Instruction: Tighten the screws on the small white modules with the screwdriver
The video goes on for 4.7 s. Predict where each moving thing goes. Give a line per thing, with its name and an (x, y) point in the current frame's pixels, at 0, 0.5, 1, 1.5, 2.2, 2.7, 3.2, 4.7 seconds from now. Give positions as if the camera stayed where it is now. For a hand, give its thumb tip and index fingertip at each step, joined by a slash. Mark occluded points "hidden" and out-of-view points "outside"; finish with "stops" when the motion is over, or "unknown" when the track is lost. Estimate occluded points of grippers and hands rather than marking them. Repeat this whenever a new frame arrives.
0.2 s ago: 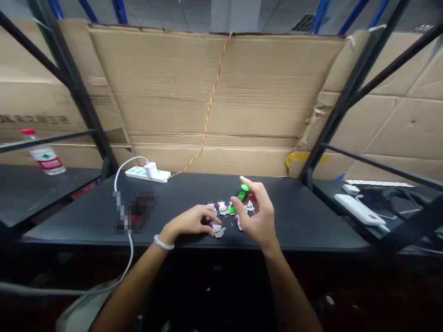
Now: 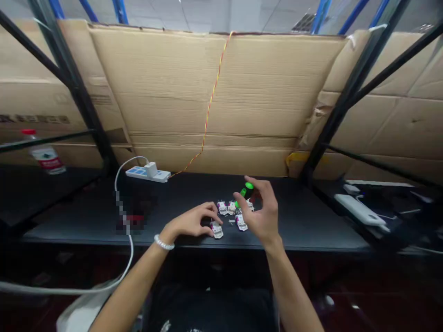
green and black screwdriver: (242, 196) (243, 196) (254, 193) (288, 191) (274, 192) stops
left hand: (217, 237)/(222, 227) (223, 242)/(233, 230) (222, 236)/(230, 229) (222, 237)/(230, 232) (222, 239)/(229, 234) (223, 231)/(222, 225) (216, 214)/(219, 216) (208, 202)/(209, 205)
right hand: (238, 193)/(243, 178) (237, 193)/(245, 181) (249, 189)/(258, 176) (299, 176)/(294, 173) (280, 177)/(276, 173) stops

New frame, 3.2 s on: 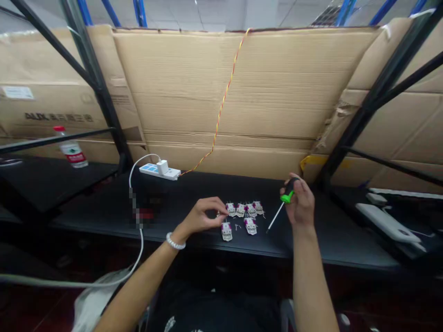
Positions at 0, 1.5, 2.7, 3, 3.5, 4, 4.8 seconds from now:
left hand: (225, 215)/(228, 217) (217, 202)/(218, 205) (205, 196)/(212, 204) (205, 197)/(214, 200) (216, 196)/(219, 186) (203, 202)/(211, 198) (226, 211)/(231, 212)

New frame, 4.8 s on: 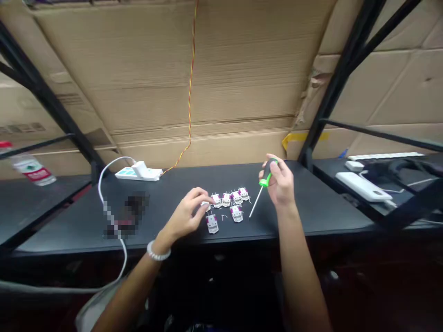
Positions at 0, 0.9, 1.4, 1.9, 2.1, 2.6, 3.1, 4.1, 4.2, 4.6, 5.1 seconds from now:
green and black screwdriver: (265, 180) (265, 180) (265, 180) (260, 186) (232, 198) (224, 215) (229, 214) (248, 204) stops
left hand: (207, 205)/(213, 204) (219, 214)/(222, 222) (216, 211)/(221, 216) (209, 206)/(208, 211) (206, 209)/(207, 214) (203, 213)/(209, 219) (213, 210)/(210, 210) (206, 223)/(209, 228) (206, 225)/(209, 228) (207, 227)/(212, 231) (208, 227)/(212, 231)
right hand: (271, 162)/(268, 157) (271, 162)/(268, 156) (270, 162)/(268, 156) (261, 167)/(257, 161) (226, 202)/(220, 195) (211, 216)/(212, 219) (213, 212)/(212, 213) (227, 202)/(227, 202) stops

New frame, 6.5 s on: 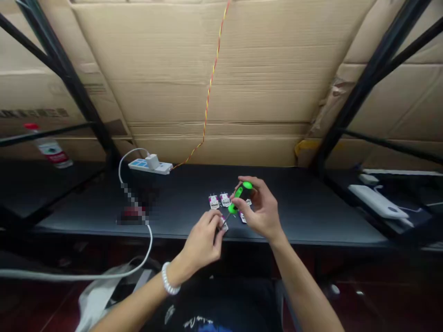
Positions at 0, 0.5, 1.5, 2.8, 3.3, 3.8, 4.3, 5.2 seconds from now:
green and black screwdriver: (238, 199) (238, 200) (218, 197) (215, 200) (214, 199) (211, 201) (212, 200) (215, 199)
right hand: (232, 199)/(237, 181) (229, 201)/(235, 179) (212, 197)/(205, 180) (209, 202)/(205, 183) (210, 201)/(203, 183) (209, 205)/(200, 185) (215, 200)/(203, 180) (207, 200)/(202, 182)

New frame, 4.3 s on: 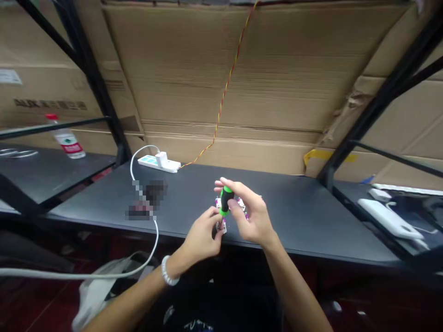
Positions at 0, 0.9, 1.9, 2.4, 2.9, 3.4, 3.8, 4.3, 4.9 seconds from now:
right hand: (228, 202)/(218, 181) (220, 202)/(217, 183) (223, 206)/(217, 189) (222, 201)/(217, 184) (229, 200)/(217, 181) (228, 202)/(218, 180) (225, 202)/(215, 180) (219, 204)/(213, 187) (212, 207)/(210, 191)

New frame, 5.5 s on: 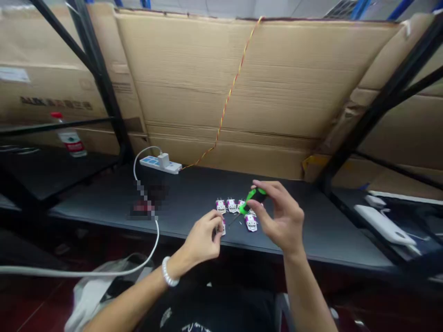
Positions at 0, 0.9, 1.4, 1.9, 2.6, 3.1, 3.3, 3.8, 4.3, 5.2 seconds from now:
green and black screwdriver: (251, 201) (298, 197) (307, 202) (305, 205) (292, 205) (288, 206) (284, 206) (255, 203) (249, 204) (239, 204)
left hand: (217, 234)/(223, 235) (235, 222)/(239, 228) (237, 220)/(241, 228) (230, 215)/(231, 222) (224, 224)/(224, 233) (224, 225)/(224, 233) (224, 225)/(224, 233) (222, 228)/(226, 233) stops
right hand: (248, 201)/(250, 183) (301, 194)/(313, 179) (309, 198)/(324, 183) (307, 202)/(324, 185) (292, 205)/(304, 187) (287, 205)/(298, 188) (281, 206)/(291, 188) (256, 203)/(261, 184) (250, 204)/(253, 185) (232, 204)/(237, 185)

